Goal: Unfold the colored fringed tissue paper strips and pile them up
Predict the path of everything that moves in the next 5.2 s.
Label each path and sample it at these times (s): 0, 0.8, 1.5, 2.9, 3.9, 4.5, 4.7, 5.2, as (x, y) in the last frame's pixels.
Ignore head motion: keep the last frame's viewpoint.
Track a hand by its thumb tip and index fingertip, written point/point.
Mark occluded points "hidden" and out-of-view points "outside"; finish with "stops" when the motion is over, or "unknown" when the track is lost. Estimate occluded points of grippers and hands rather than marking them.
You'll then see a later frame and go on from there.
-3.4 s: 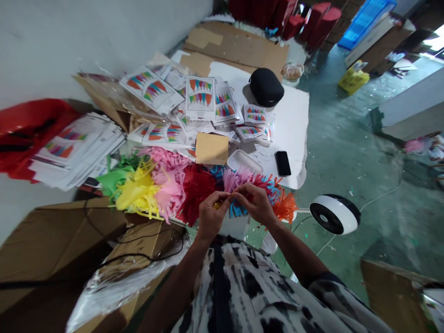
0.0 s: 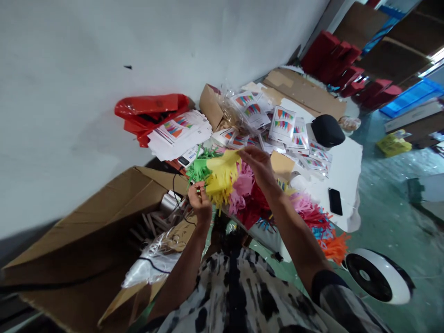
yellow fringed tissue paper strip: (223, 172) (282, 222) (283, 242) (282, 239) (276, 240) (278, 241) (278, 243) (284, 242)
left hand: (202, 187)/(203, 184) (293, 214)/(291, 203) (279, 231)/(284, 219) (270, 242)/(275, 244) (269, 229)/(265, 229) (273, 235)/(279, 230) (274, 246)/(281, 246) (269, 244)/(282, 244)
right hand: (238, 150)/(236, 154) (292, 211)/(289, 218) (293, 253)/(294, 258) (276, 252)/(279, 245) (285, 242)/(282, 249) (284, 240)/(283, 247) (283, 242)/(283, 247) (311, 255)/(311, 248)

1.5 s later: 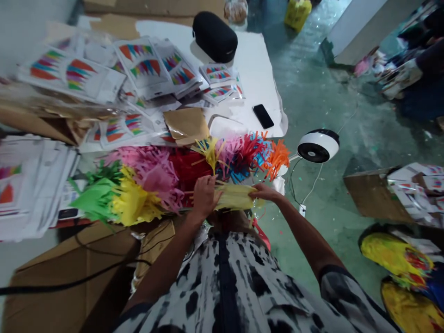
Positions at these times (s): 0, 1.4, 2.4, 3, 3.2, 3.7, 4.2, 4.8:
yellow fringed tissue paper strip: (234, 196) (236, 191) (234, 195) (236, 194) (237, 195) (241, 190) (240, 189) (236, 189)
left hand: (225, 192)/(221, 178) (228, 203)/(234, 200) (223, 192)/(221, 194) (227, 195)/(230, 186) (233, 202)/(240, 196) (229, 205)/(239, 195) (228, 207)/(238, 197) (231, 209)/(239, 200)
right hand: (247, 197)/(252, 198) (238, 205)/(238, 197) (242, 190)/(245, 195) (241, 189)/(244, 193) (241, 190)/(245, 193) (264, 183)/(262, 177) (246, 206)/(243, 193) (244, 203)/(242, 192)

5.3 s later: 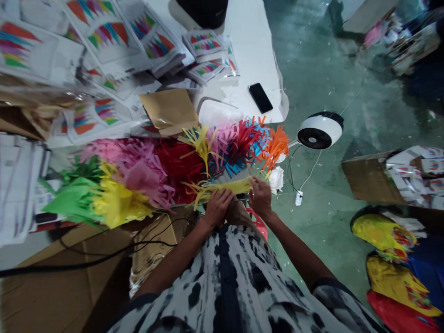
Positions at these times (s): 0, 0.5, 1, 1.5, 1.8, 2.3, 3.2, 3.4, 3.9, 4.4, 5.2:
left hand: (229, 203)/(235, 194) (224, 205)/(228, 201) (218, 193)/(215, 194) (218, 191)/(215, 191) (223, 201)/(231, 194) (225, 204)/(233, 196) (226, 198)/(228, 194) (225, 195)/(226, 194) (218, 191)/(215, 192) (226, 198)/(229, 193) (226, 193)/(227, 194)
right hand: (251, 189)/(249, 178) (240, 202)/(235, 199) (238, 192)/(240, 193) (237, 190)/(240, 192) (234, 198)/(228, 192) (243, 202)/(237, 194) (237, 192)/(235, 193) (235, 193)/(234, 192) (239, 188)/(242, 190) (237, 199)/(230, 192) (236, 193)/(234, 192)

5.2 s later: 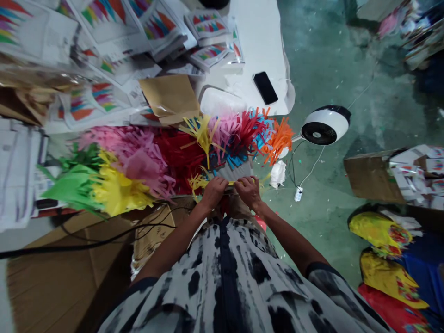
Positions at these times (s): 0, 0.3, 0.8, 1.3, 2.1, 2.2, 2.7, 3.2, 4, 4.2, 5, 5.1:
yellow fringed tissue paper strip: (231, 183) (231, 183) (231, 182) (230, 182) (229, 182) (229, 182) (237, 182) (228, 190) (214, 183) (210, 187) (234, 140) (237, 143)
left hand: (227, 186)/(227, 187) (227, 185)/(227, 186) (228, 185)/(227, 184) (229, 185)/(227, 184) (222, 182)/(219, 182) (222, 182)/(219, 181) (224, 188)/(231, 183) (224, 198)/(228, 195) (193, 181)/(211, 173) (205, 194)/(217, 191) (237, 131)/(229, 134) (237, 127)/(231, 132)
right hand: (237, 186)/(235, 185) (236, 185)/(235, 186) (236, 182)/(236, 184) (234, 182)/(236, 184) (236, 179)/(237, 180) (238, 179)/(238, 179) (247, 179)/(244, 178) (231, 195)/(229, 194) (239, 171)/(230, 173) (232, 176)/(218, 180) (232, 111)/(231, 119) (233, 110)/(228, 118)

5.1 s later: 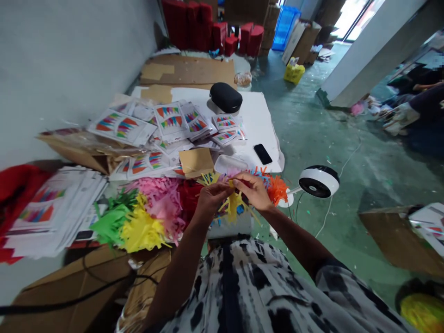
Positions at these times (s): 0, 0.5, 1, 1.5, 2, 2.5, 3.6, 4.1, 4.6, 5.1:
yellow fringed tissue paper strip: (234, 199) (228, 211) (226, 213) (219, 209) (219, 199) (216, 196) (213, 200) (217, 194) (230, 204) (214, 186)
left hand: (234, 190)/(231, 191) (231, 199)/(226, 202) (221, 198)/(217, 197) (217, 187)/(217, 188) (216, 187)/(217, 188) (216, 193)/(217, 192) (215, 192)/(215, 193) (217, 192)/(217, 192) (228, 206)/(230, 218) (203, 218)/(206, 217)
right hand: (231, 182)/(229, 184) (236, 168)/(234, 169) (234, 167)/(232, 169) (228, 164)/(229, 164) (217, 184)/(217, 184) (216, 185)/(218, 189) (214, 189)/(215, 191) (217, 189)/(217, 190) (229, 192)/(232, 196) (220, 183)/(216, 179)

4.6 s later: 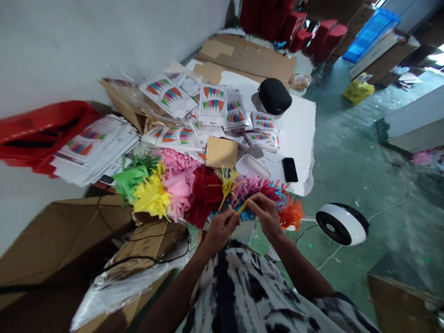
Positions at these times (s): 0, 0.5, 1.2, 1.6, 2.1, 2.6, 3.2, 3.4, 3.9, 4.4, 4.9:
yellow fringed tissue paper strip: (241, 210) (228, 185) (223, 181) stops
green fringed tissue paper: (132, 177) (132, 177) (130, 179) (137, 176) (132, 180) (119, 182) (131, 179) (132, 178) (130, 179) (117, 176) (103, 175)
left hand: (239, 214)/(236, 226) (209, 212)/(211, 211) (115, 185)/(112, 185) (125, 180)/(127, 182) (109, 178)/(112, 187) (92, 173)/(109, 180) (120, 178)/(117, 178) (122, 178)/(123, 180) (122, 180)/(126, 183) (92, 166)/(98, 176) (71, 167)/(77, 176)
right hand: (247, 201)/(247, 205) (241, 187)/(237, 180) (148, 185)/(150, 187) (144, 175)/(142, 168) (152, 170)/(146, 166) (124, 171)/(124, 171) (132, 170)/(132, 171) (134, 170)/(133, 171) (132, 169)/(132, 171) (122, 157)/(123, 158) (100, 146)/(105, 149)

